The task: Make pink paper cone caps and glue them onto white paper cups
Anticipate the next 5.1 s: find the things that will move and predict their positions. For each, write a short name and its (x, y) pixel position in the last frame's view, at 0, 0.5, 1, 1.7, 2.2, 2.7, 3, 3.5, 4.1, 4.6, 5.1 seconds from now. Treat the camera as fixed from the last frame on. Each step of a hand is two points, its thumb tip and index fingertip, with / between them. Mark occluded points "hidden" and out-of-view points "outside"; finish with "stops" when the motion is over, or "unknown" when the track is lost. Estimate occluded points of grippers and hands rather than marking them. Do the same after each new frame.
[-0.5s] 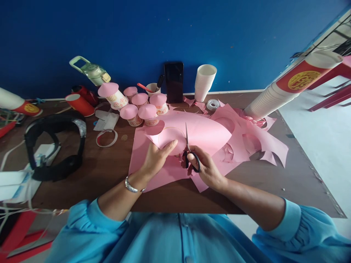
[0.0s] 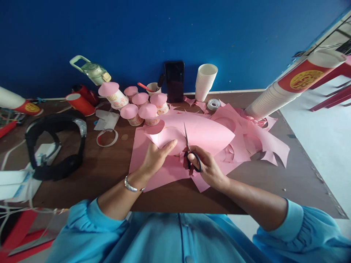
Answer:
pink paper circle: (172, 141) (171, 140) (170, 140) (167, 139) (165, 139) (163, 138) (162, 138) (160, 137) (161, 141) stops
pink paper sheet with cutouts: (196, 135) (197, 137) (197, 138) (197, 140) (194, 141) (191, 143) (189, 143) (185, 145) (182, 148) (181, 150) (179, 152)
left hand: (179, 139)/(176, 140) (177, 139)/(174, 139) (177, 140)/(173, 140) (174, 139)/(170, 136) (171, 139)/(169, 134) (169, 139)/(164, 135) (168, 139)/(164, 137) (164, 136)/(160, 135) (165, 141)/(164, 136) (166, 140)/(165, 133) (165, 141)/(163, 136)
right hand: (188, 153)/(182, 155) (188, 153)/(182, 155) (188, 154)/(187, 162) (188, 154)/(181, 158) (188, 155)/(182, 159) (187, 156)/(180, 158) (187, 157)/(180, 158) (186, 158)/(179, 158) stops

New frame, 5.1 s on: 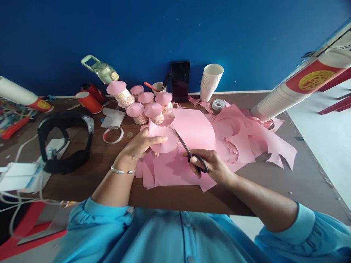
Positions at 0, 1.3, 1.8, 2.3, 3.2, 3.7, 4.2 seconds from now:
black-handled scissors: (190, 154) (189, 156) (189, 157) (190, 158) (191, 160) (191, 160) (198, 139)
pink paper circle: (165, 140) hidden hidden hidden (160, 151) (161, 152) hidden
pink paper sheet with cutouts: (183, 150) hidden hidden hidden (179, 168) (178, 171) (178, 173)
right hand: (189, 157)/(182, 157) (187, 160)/(182, 161) (188, 161)/(183, 162) (188, 162)/(182, 162) (188, 166)/(184, 165) (189, 166)/(184, 166) (193, 146)/(193, 142)

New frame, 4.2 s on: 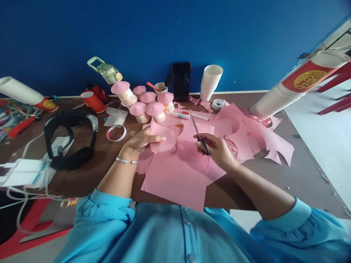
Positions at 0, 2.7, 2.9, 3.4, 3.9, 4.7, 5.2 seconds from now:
black-handled scissors: (199, 137) (186, 142) stops
right hand: (194, 142)/(193, 139) (182, 147)/(182, 147) (182, 147)/(181, 146) (181, 146)/(182, 146) stops

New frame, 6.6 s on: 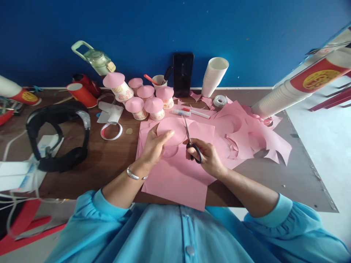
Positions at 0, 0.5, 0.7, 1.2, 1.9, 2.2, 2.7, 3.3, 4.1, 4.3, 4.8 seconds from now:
pink paper circle: (171, 131) (170, 129) (169, 129) (168, 128) (166, 127) (166, 127) (164, 126) (165, 126) (163, 126) stops
left hand: (174, 131)/(171, 127) (173, 128)/(170, 127) (172, 128)/(169, 126) (171, 127)/(168, 125) (168, 125)/(166, 122) (167, 125)/(166, 122) (165, 123)/(165, 120) (167, 124)/(166, 119) (166, 124)/(165, 121) stops

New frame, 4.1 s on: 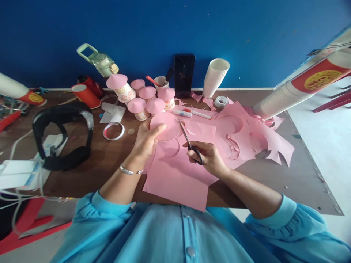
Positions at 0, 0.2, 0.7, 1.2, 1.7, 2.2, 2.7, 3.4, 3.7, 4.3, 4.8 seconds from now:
black-handled scissors: (190, 145) (189, 145) (190, 145) (190, 142) (201, 133) (192, 140) (190, 141) (189, 142) (189, 142) (189, 142) (199, 134)
pink paper circle: (165, 126) (165, 126) (164, 126) (169, 127) (185, 139) (173, 134) (169, 132) (172, 134) (171, 134) (172, 134) (182, 141)
left hand: (168, 124)/(166, 121) (167, 124)/(166, 121) (166, 124)/(165, 120) (170, 126)/(169, 120) (187, 138)/(185, 136) (176, 130)/(175, 129) (172, 127)/(172, 126) (175, 129)/(174, 128) (175, 128)/(174, 128) (175, 129)/(173, 130) (187, 135)/(187, 135)
right hand: (186, 151)/(184, 149) (185, 151)/(184, 150) (186, 151)/(184, 150) (188, 148)/(185, 144) (192, 141)/(194, 135) (186, 149)/(186, 141) (184, 150)/(184, 142) (184, 152)/(183, 143) (184, 152)/(183, 144) (184, 150)/(183, 143) (191, 140)/(193, 133)

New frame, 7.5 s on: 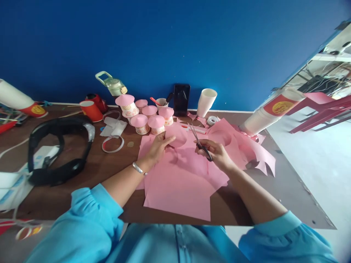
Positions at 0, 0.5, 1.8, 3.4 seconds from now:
black-handled scissors: (199, 143) (198, 151) (194, 153) (202, 145)
right hand: (196, 150)/(194, 144) (196, 158)/(193, 152) (193, 158)/(188, 154) (207, 150)/(204, 139)

